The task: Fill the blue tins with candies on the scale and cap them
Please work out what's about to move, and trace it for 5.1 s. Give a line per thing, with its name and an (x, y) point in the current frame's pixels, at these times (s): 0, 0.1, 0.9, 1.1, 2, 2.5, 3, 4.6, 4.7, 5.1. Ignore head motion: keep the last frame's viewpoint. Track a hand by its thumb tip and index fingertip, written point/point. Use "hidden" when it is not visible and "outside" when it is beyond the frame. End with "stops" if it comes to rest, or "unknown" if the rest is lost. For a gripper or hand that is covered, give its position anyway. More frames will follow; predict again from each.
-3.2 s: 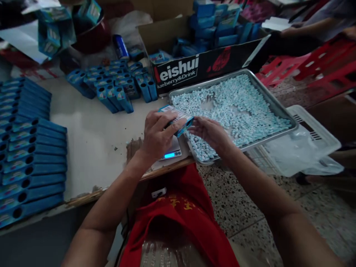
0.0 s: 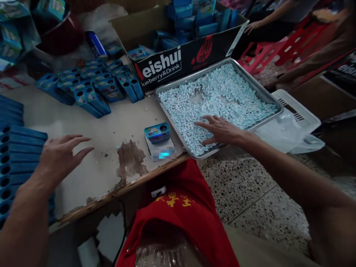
blue candy tin: (157, 133) (157, 133) (157, 133) (157, 133) (157, 133) (157, 133) (157, 133) outside outside (12, 139)
handful of pale blue candies: hidden hidden (203, 129) (205, 120) (161, 121) (201, 117) (179, 121) hidden hidden hidden
right hand: (201, 144)/(192, 126) (200, 144)/(191, 129) (194, 119)/(200, 122) (195, 111)/(200, 118) (150, 97)/(158, 116) (196, 104)/(197, 109) (165, 115)/(175, 119) unknown

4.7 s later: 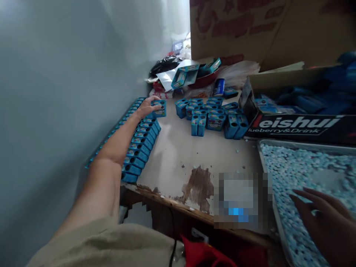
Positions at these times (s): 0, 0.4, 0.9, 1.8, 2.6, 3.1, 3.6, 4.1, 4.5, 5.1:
blue candy tin: (159, 108) (154, 119) (157, 121) hidden hidden hidden hidden hidden hidden hidden
blue candy tin: (201, 125) (201, 125) (207, 132) (260, 185) stops
handful of pale blue candies: hidden hidden hidden hidden outside (335, 212) (324, 202) (295, 187) (317, 196) (306, 196)
left hand: (162, 107)/(160, 102) (157, 117)/(156, 115) (159, 116)/(161, 115) (188, 146)/(186, 138) (224, 174)/(226, 158) (226, 175)/(230, 162) (207, 168)/(209, 159) (200, 167)/(202, 159) (201, 167)/(201, 160) (198, 168)/(199, 158)

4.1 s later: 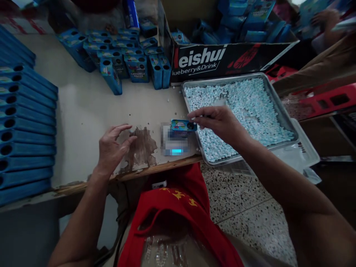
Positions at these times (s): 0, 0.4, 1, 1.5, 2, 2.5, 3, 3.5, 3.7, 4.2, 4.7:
blue candy tin: (182, 128) (182, 128) (182, 128) (182, 128) (182, 128) (188, 131) (108, 103) (24, 73) (23, 74) hidden hidden
blue candy tin: (111, 77) (111, 77) (111, 77) (111, 77) (111, 77) (111, 77) (111, 77) (120, 95) (153, 109) (182, 132) (182, 132)
handful of pale blue candies: (201, 119) (212, 120) (207, 123) hidden hidden hidden hidden hidden hidden hidden hidden
left hand: (134, 136)/(132, 127) (134, 136)/(132, 128) (132, 138)/(131, 127) (131, 140)/(130, 131) (132, 136)/(130, 128) (185, 137)/(188, 122) unknown
right hand: (189, 120)/(186, 119) (198, 108)/(195, 110) (198, 118)/(199, 121) (185, 119)/(187, 123) (196, 115)/(196, 112) (216, 124)/(212, 119) (136, 95)/(125, 89) (127, 94)/(130, 95) (160, 111)/(163, 112) (206, 134)/(208, 126) (203, 149)/(198, 138)

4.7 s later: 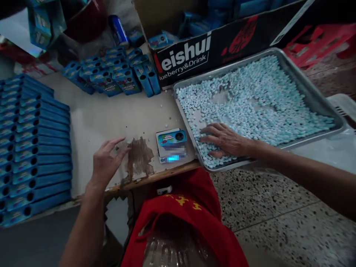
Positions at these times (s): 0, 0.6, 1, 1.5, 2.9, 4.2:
blue candy tin: (172, 140) (176, 136) (215, 114) (217, 111) (168, 138) (174, 139)
handful of pale blue candies: hidden (234, 112) (260, 89) (250, 96) hidden hidden
left hand: (130, 146)/(127, 139) (178, 142)/(174, 129) (214, 123)/(218, 106) (211, 118)/(219, 106) (177, 144)/(168, 129) (140, 151)/(130, 144)
right hand: (207, 152)/(200, 140) (228, 101)/(230, 104) (295, 34)/(262, 69) (248, 57)/(236, 73) (209, 128)/(213, 121) (185, 132)/(180, 134)

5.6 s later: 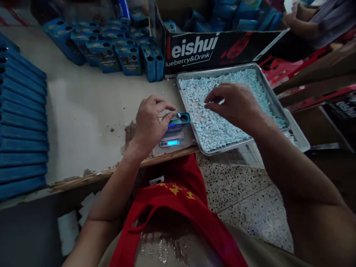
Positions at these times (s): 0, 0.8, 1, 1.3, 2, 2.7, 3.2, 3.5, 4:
left hand: (170, 114)/(172, 111) (137, 109)/(130, 109) (154, 117)/(144, 108) (148, 119)/(140, 111) (144, 128)/(138, 119) (156, 119)/(152, 118) (171, 123)/(169, 121) (187, 107)/(187, 107) (165, 116)/(141, 97)
right hand: (202, 107)/(201, 106) (212, 110)/(215, 112) (215, 109)/(215, 109) (204, 112)/(209, 113) (182, 120)/(179, 118) (222, 105)/(225, 105) (214, 112)/(216, 111) (215, 112)/(216, 110) (233, 105)/(229, 106)

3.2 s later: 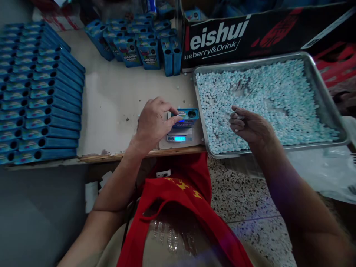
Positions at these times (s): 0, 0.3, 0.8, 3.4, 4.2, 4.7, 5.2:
blue candy tin: (184, 117) (184, 117) (184, 117) (51, 50) hidden hidden hidden
blue candy tin: (177, 59) (177, 59) (177, 59) (169, 57) (174, 121) (175, 127) (175, 127)
bunch of blue tins: (131, 42) (131, 42) (131, 42) (131, 42) (131, 42) (128, 49) (140, 63)
left hand: (178, 118)/(177, 115) (195, 102)/(194, 103) (171, 110)/(151, 89) (54, 52)/(56, 44) (65, 43)/(57, 33) (64, 8)/(85, 26) (115, 35)/(120, 32)
right hand: (231, 111)/(235, 109) (232, 111)/(234, 108) (257, 104)/(250, 105) (174, 67)/(169, 70) (181, 117)/(181, 123) (123, 4)/(136, 11) (133, 46)/(141, 37)

